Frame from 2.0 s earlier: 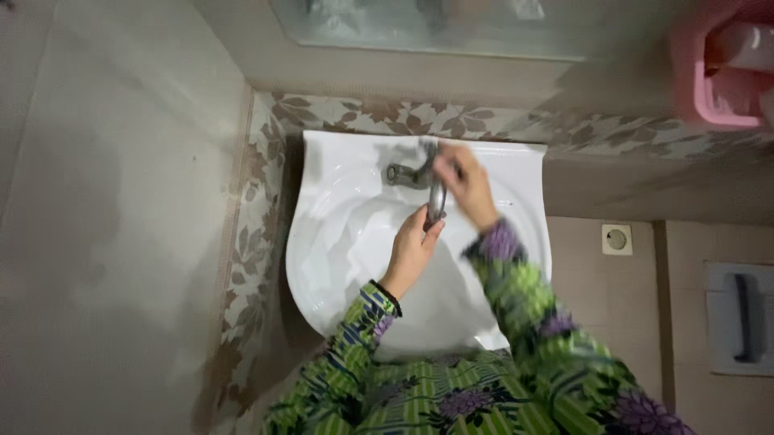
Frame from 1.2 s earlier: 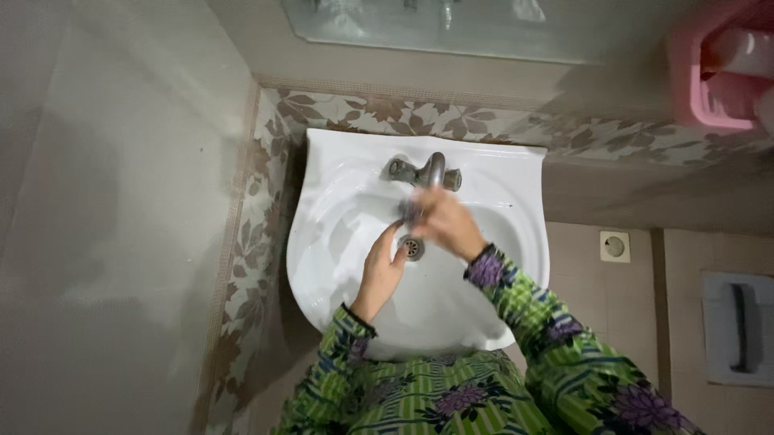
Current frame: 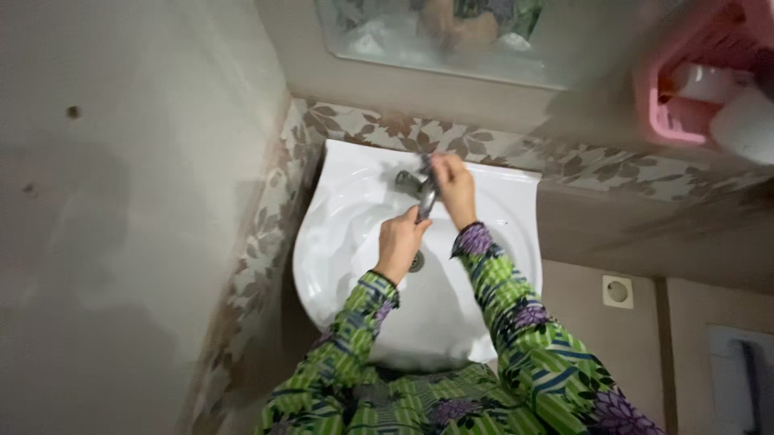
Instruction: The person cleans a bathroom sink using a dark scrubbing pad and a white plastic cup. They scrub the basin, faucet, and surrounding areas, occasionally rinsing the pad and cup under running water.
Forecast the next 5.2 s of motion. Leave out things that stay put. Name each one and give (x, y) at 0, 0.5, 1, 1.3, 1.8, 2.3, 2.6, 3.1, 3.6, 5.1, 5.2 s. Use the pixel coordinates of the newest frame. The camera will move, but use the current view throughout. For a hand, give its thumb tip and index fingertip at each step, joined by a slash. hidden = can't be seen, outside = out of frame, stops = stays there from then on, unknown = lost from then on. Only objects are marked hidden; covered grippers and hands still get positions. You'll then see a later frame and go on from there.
dark scrubbing pad: (429, 168) (458, 192) (404, 195) (400, 198) (398, 195) (390, 197) (389, 197) (392, 189) (379, 213) (377, 262) (371, 266)
left hand: (430, 221)/(418, 214) (436, 226)/(424, 218) (381, 204)/(393, 183) (386, 194)/(400, 181) (381, 189)/(399, 177) (381, 190)/(397, 176) (379, 188)/(396, 174) (377, 191)/(393, 174) (371, 201)/(385, 186) (382, 248)/(386, 249) (376, 252)/(380, 253)
right hand: (434, 161)/(438, 160) (465, 187)/(453, 182) (398, 202)/(408, 195) (400, 200)/(408, 196) (400, 202)/(409, 198) (393, 200)/(403, 195) (391, 199)/(400, 192) (394, 191)/(403, 185) (382, 212)/(393, 208) (452, 197)/(450, 197) (450, 208)/(451, 202)

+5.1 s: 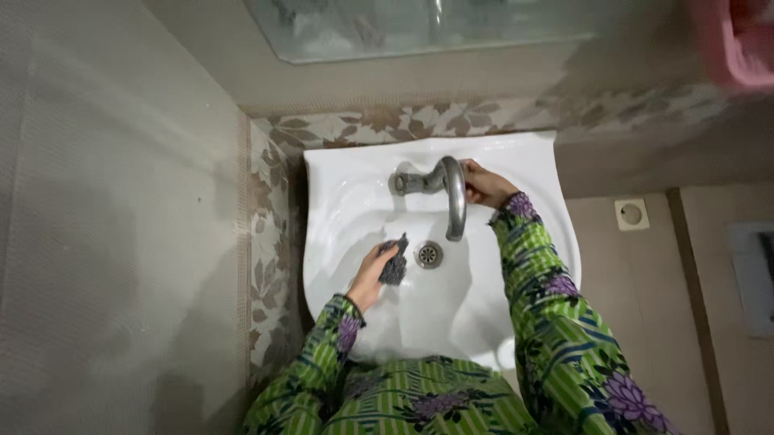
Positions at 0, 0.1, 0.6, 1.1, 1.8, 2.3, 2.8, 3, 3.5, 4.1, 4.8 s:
dark scrubbing pad: (393, 262) (387, 269) (398, 281) (417, 286) (429, 254) (443, 250) (405, 254) (393, 264) (404, 280) (456, 213) (450, 171)
curved metal faucet spout: (456, 196) (456, 196) (456, 196) (456, 196) (456, 196) (456, 196) (456, 196) (456, 196) (456, 196) (456, 196) (440, 189)
left hand: (394, 248)/(399, 246) (389, 254)/(393, 251) (394, 266)/(400, 262) (408, 273)/(412, 265) (427, 230)/(431, 227) (446, 240)/(446, 232) (405, 246)/(406, 239) (395, 256)/(395, 250) (403, 271)/(404, 264) (412, 217)/(418, 206) (437, 165)/(439, 155)
right hand: (455, 174)/(453, 174) (456, 186)/(455, 179) (437, 210)/(436, 218) (432, 210)/(427, 211) (441, 211)/(435, 211) (454, 167)/(456, 163) (441, 203)/(431, 201) (420, 219)/(412, 216) (436, 210)/(430, 209) (441, 220)/(447, 197) (449, 179)/(447, 172)

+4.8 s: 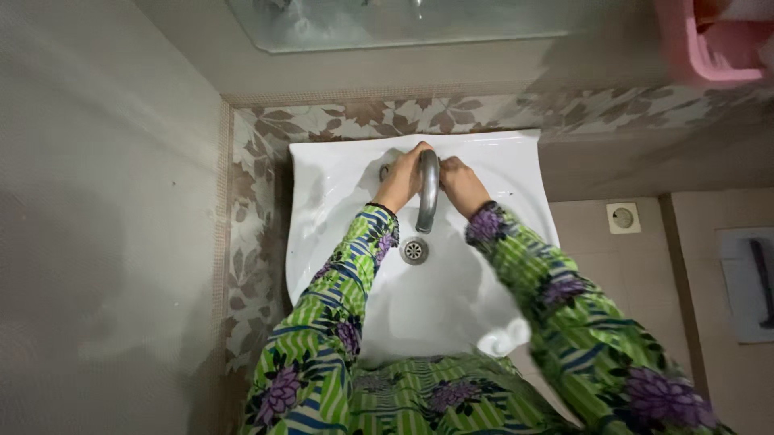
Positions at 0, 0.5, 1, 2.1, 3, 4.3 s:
dark scrubbing pad: (441, 173) (440, 169) (440, 162) (448, 159) (438, 210) (400, 181)
curved metal faucet spout: (429, 190) (425, 188) (431, 189) (433, 197) (425, 194) (461, 197)
left hand: (428, 166)/(430, 156) (422, 161)/(426, 154) (424, 166)/(425, 155) (426, 174)/(429, 161) (419, 176)/(423, 159) (390, 200)/(391, 174)
right hand: (441, 180)/(439, 174) (436, 172)/(437, 167) (436, 166)/(436, 163) (449, 154)/(454, 153) (439, 208)/(437, 197) (411, 195)/(409, 174)

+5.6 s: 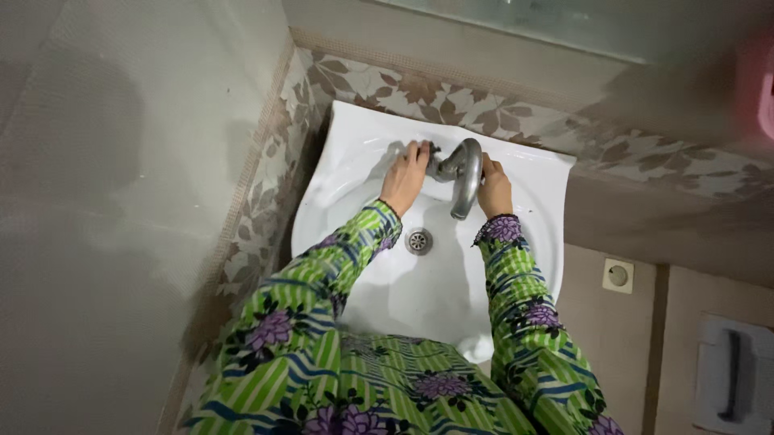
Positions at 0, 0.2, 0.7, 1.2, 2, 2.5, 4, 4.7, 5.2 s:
dark scrubbing pad: (428, 157) (423, 158) (421, 165) (426, 169) (425, 153) (431, 233) (480, 189) (470, 175) (460, 163)
left hand: (418, 166)/(422, 144) (418, 170)/(425, 150) (420, 179)/(432, 161) (421, 188)/(428, 175) (392, 161)/(394, 155) (426, 154)/(424, 146) stops
right hand: (480, 179)/(481, 154) (479, 179)/(481, 153) (480, 179)/(479, 159) (479, 179)/(481, 156) (420, 171)/(431, 155) (437, 235)/(442, 224) (476, 191)/(475, 192) (457, 183)/(464, 171) (465, 185)/(464, 171)

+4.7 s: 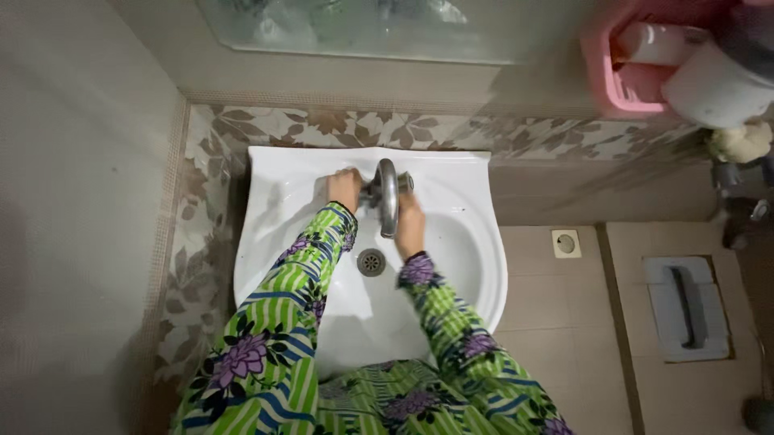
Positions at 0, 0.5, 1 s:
dark scrubbing pad: (403, 193) (391, 183) (380, 174)
left hand: (355, 180)/(354, 180) (355, 179)/(355, 177) (361, 197)/(352, 169)
right hand: (393, 204)/(396, 191) (401, 203)/(397, 191) (389, 173)/(385, 171)

